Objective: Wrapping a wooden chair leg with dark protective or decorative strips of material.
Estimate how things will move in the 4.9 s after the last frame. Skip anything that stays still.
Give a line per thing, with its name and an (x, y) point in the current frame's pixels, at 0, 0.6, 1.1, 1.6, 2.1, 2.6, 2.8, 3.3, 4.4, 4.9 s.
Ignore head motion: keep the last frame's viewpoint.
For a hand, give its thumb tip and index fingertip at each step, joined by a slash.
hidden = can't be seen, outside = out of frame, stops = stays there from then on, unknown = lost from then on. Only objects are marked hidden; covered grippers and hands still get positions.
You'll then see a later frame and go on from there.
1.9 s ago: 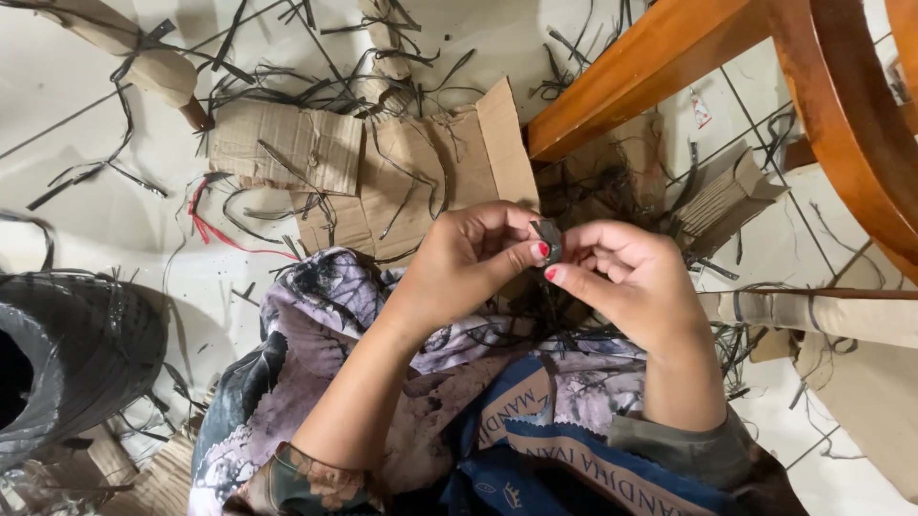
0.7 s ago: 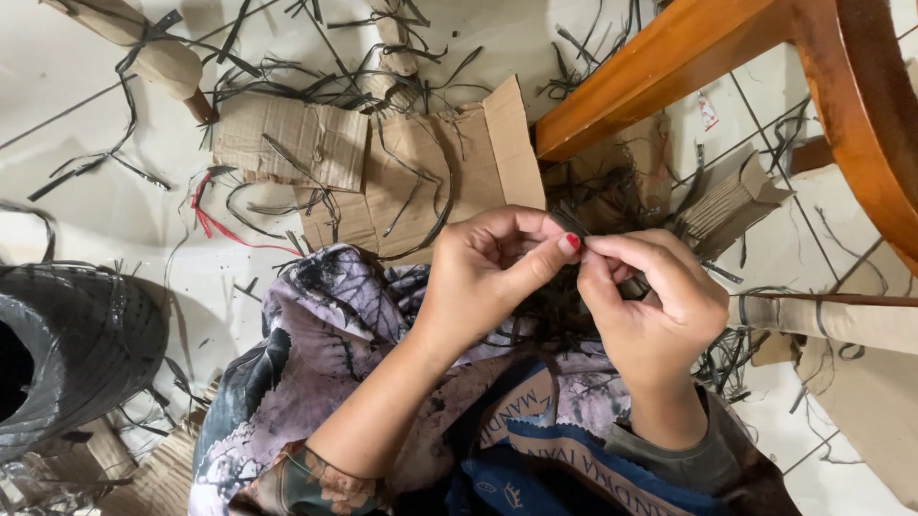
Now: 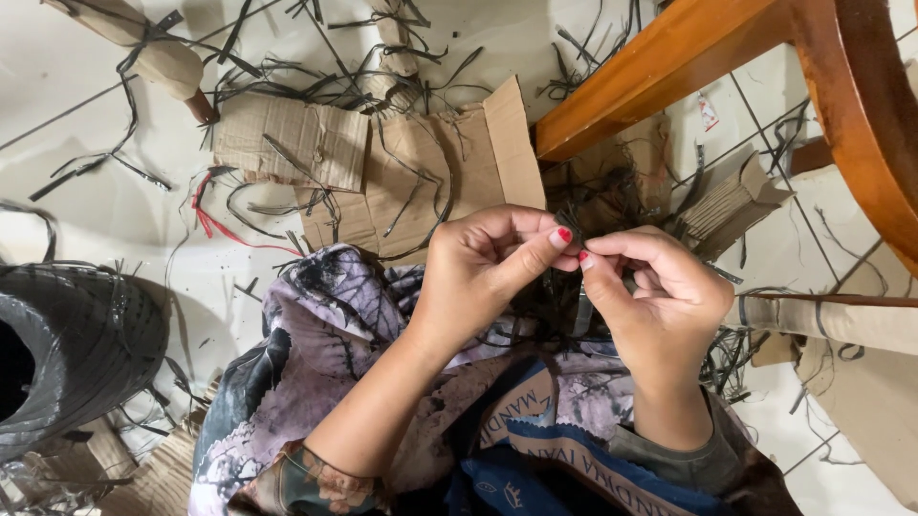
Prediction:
black plastic strip: (577, 247) (570, 241) (566, 237) (568, 240) (570, 247) (571, 239) (551, 244) (529, 262) (552, 269) (517, 238)
left hand: (561, 235)/(561, 232) (555, 228)/(558, 223) (561, 239)/(558, 227) (556, 246)/(551, 236) (545, 240)/(545, 233) (527, 214)/(528, 219) (481, 182)/(493, 186) (438, 169)/(453, 167) (513, 229)/(527, 256) (424, 156)/(441, 168)
right hand: (584, 250)/(596, 246) (575, 243)/(580, 245) (561, 247)/(575, 235) (580, 240)/(585, 241) (592, 239)/(598, 237) (620, 214)/(616, 206) (624, 204)/(622, 197) (552, 287)/(567, 249) (665, 193)/(643, 214) (559, 235)/(559, 253)

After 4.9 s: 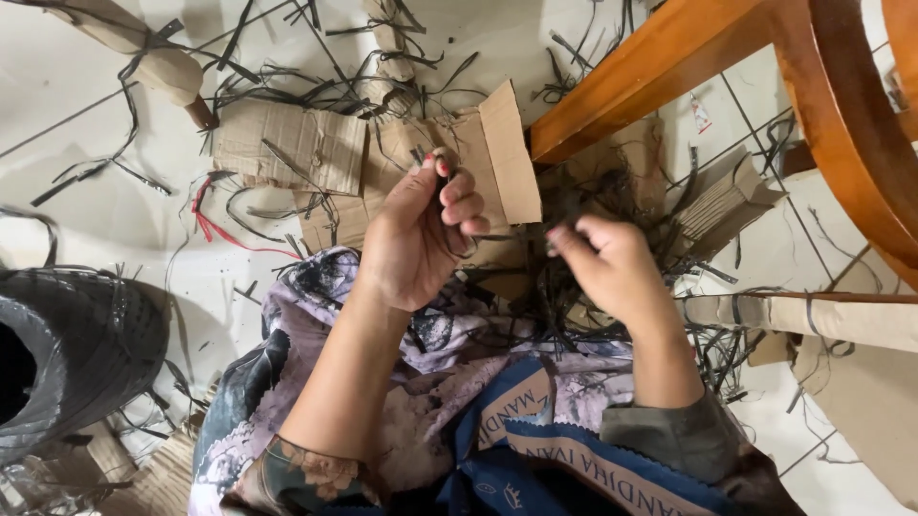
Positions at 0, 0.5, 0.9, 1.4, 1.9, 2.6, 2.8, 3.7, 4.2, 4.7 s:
black plastic strip: (514, 236) (615, 227) (548, 244) (610, 262) hidden hidden hidden hidden hidden hidden
black plastic strip: (447, 180) (447, 180) (447, 180) (447, 180) (447, 180) (488, 183) (505, 200) (565, 237) stops
left hand: (423, 156)/(439, 167) (525, 270)/(511, 277) (527, 215)/(542, 226) (503, 265)/(515, 283) (485, 308)/(462, 271) (501, 233)/(497, 216) (503, 232)/(506, 218) (557, 245)/(564, 236) (550, 251)/(548, 230) (533, 220)/(533, 209)
right hand: (556, 234)/(556, 252) (636, 179)/(601, 206) (520, 251)/(521, 266) (621, 275)/(638, 278) (602, 269)/(616, 248) (534, 259)/(533, 221) (526, 251)/(532, 201) (541, 263)/(541, 274) (551, 255)/(547, 242) (588, 236)/(586, 232)

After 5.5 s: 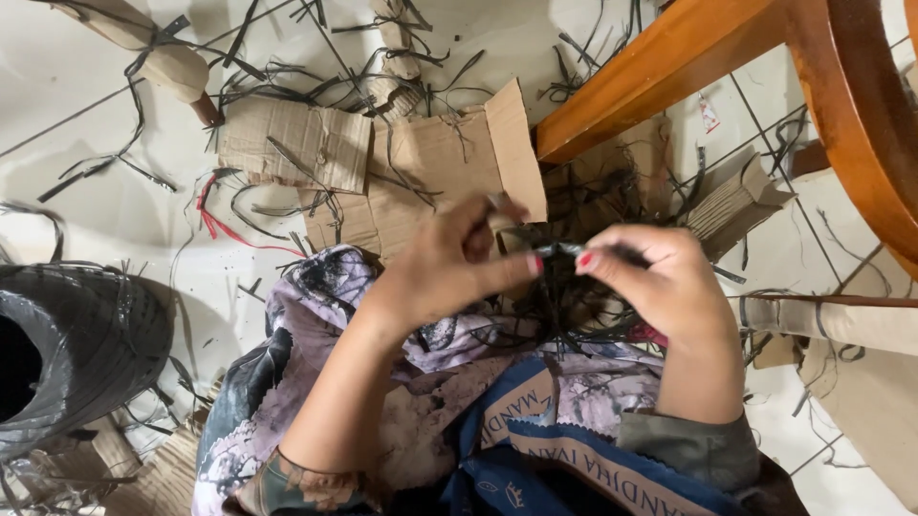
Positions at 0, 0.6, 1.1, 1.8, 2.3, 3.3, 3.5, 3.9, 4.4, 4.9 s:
black plastic strip: (559, 249) (498, 249) (583, 238) (562, 267) (558, 248) (604, 255) (576, 277) (567, 300) (559, 251) (550, 237)
left hand: (538, 269)/(519, 227) (398, 142)/(409, 149) (488, 303)/(458, 317) (558, 398)/(589, 316) (573, 271)/(560, 235) (577, 271)/(572, 212) (543, 265)/(570, 238) (570, 287)/(576, 249) (535, 248)/(550, 221) (536, 250)/(520, 158)
right hand: (582, 260)/(582, 267) (553, 260)/(579, 217) (629, 171)/(609, 216) (579, 220)/(579, 252) (588, 237)/(582, 248) (641, 214)/(577, 224) (613, 247)/(545, 254) (636, 282)/(561, 295) (534, 262)/(532, 251) (560, 250)/(564, 236)

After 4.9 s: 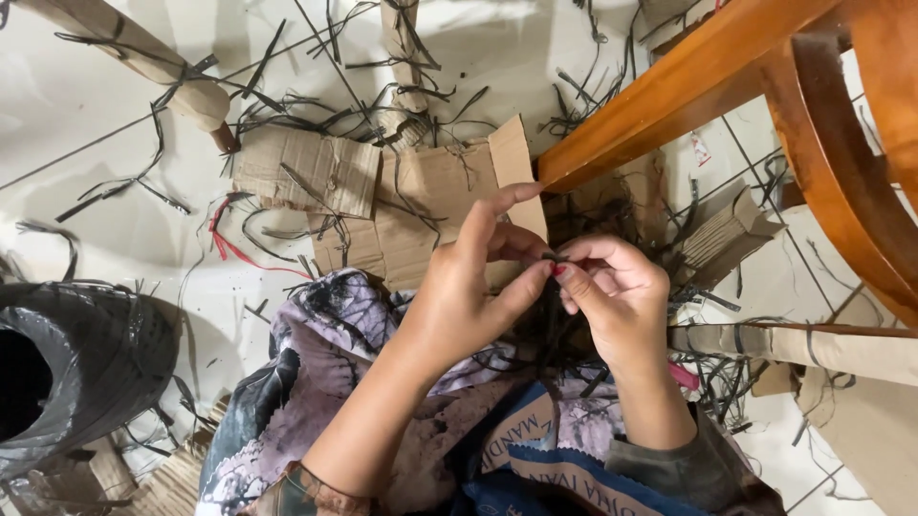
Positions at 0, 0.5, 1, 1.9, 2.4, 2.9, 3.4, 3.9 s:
black plastic strip: (554, 259) (557, 266) (529, 257) (551, 280) (568, 257) (610, 313) (586, 290) (591, 324)
left hand: (542, 271)/(528, 185) (547, 272)/(536, 184) (492, 210)/(484, 172) (505, 218)/(524, 254) (532, 295)/(534, 259) (456, 297)/(444, 300) (552, 318)/(546, 327) (573, 328)/(569, 346)
right hand: (563, 271)/(568, 259) (567, 273)/(570, 261) (570, 266)/(577, 254) (634, 241)/(622, 237) (598, 217)/(600, 253) (606, 301)/(611, 343) (582, 295)/(594, 256) (582, 342)/(552, 303)

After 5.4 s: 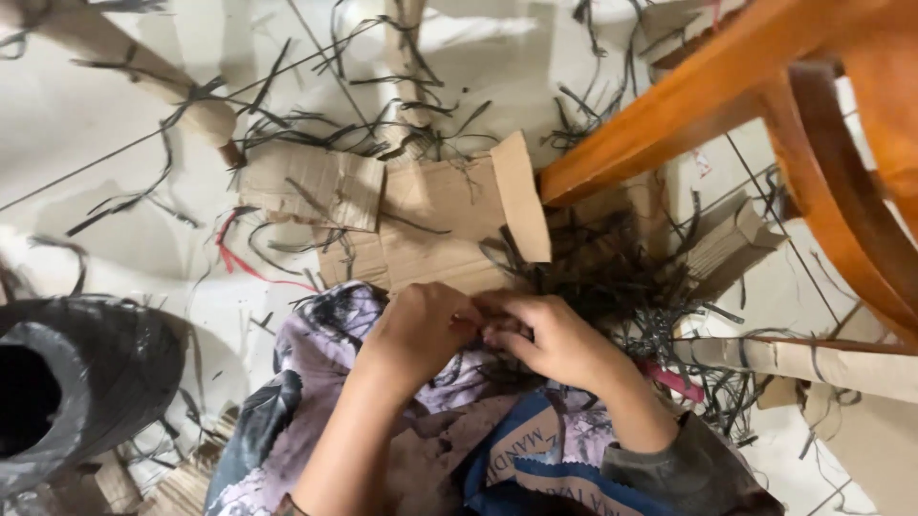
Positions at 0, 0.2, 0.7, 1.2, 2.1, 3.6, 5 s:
pile of black plastic strips: (610, 272) (610, 272) (610, 272) (610, 272) (610, 272) (629, 314) (475, 271)
folded corrugated cardboard piece: (729, 251) (729, 251) (729, 251) (729, 251) (729, 251) (729, 251) (488, 174)
left hand: (476, 328)/(479, 325) (470, 353)/(461, 338) (546, 353)/(510, 295) (592, 356)/(576, 313) (543, 374)/(549, 349) (569, 346)/(575, 310) (504, 342)/(488, 293)
right hand: (488, 340)/(477, 309) (526, 352)/(519, 351) (534, 271)/(538, 229) (582, 399)/(577, 364) (582, 328)/(608, 306) (601, 305)/(617, 286) (503, 284)/(496, 274)

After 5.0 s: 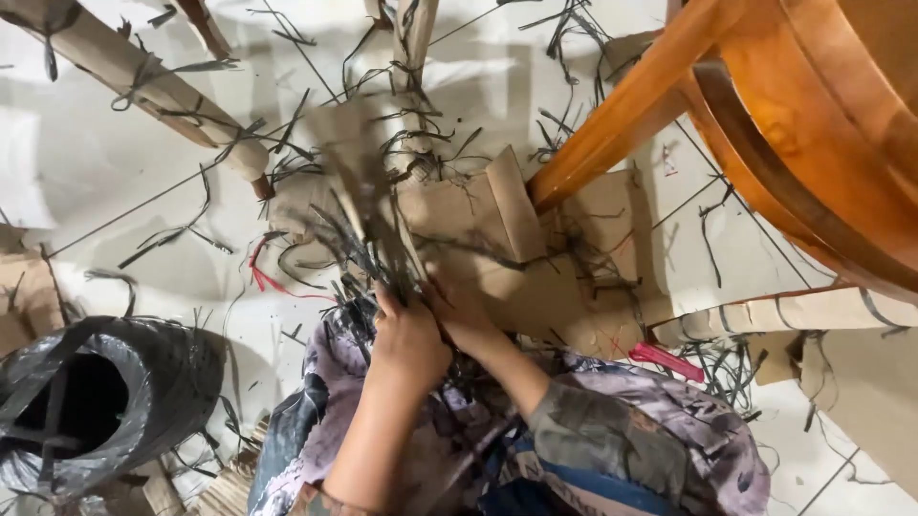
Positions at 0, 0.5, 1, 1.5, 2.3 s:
pile of black plastic strips: (380, 272) (321, 290) (315, 305) stops
folded corrugated cardboard piece: (366, 179) (285, 221) stops
round varnished wooden chair: (789, 129) (789, 129) (789, 129) (823, 116) (799, 150)
left hand: (428, 339)/(409, 294) (441, 343)/(436, 297) (460, 321)/(465, 279) (463, 311)/(481, 287) (459, 322)/(480, 295)
right hand: (416, 283)/(420, 277) (515, 291)/(516, 274) (572, 244)/(605, 198) (616, 242)/(592, 250) (777, 302)/(771, 245)

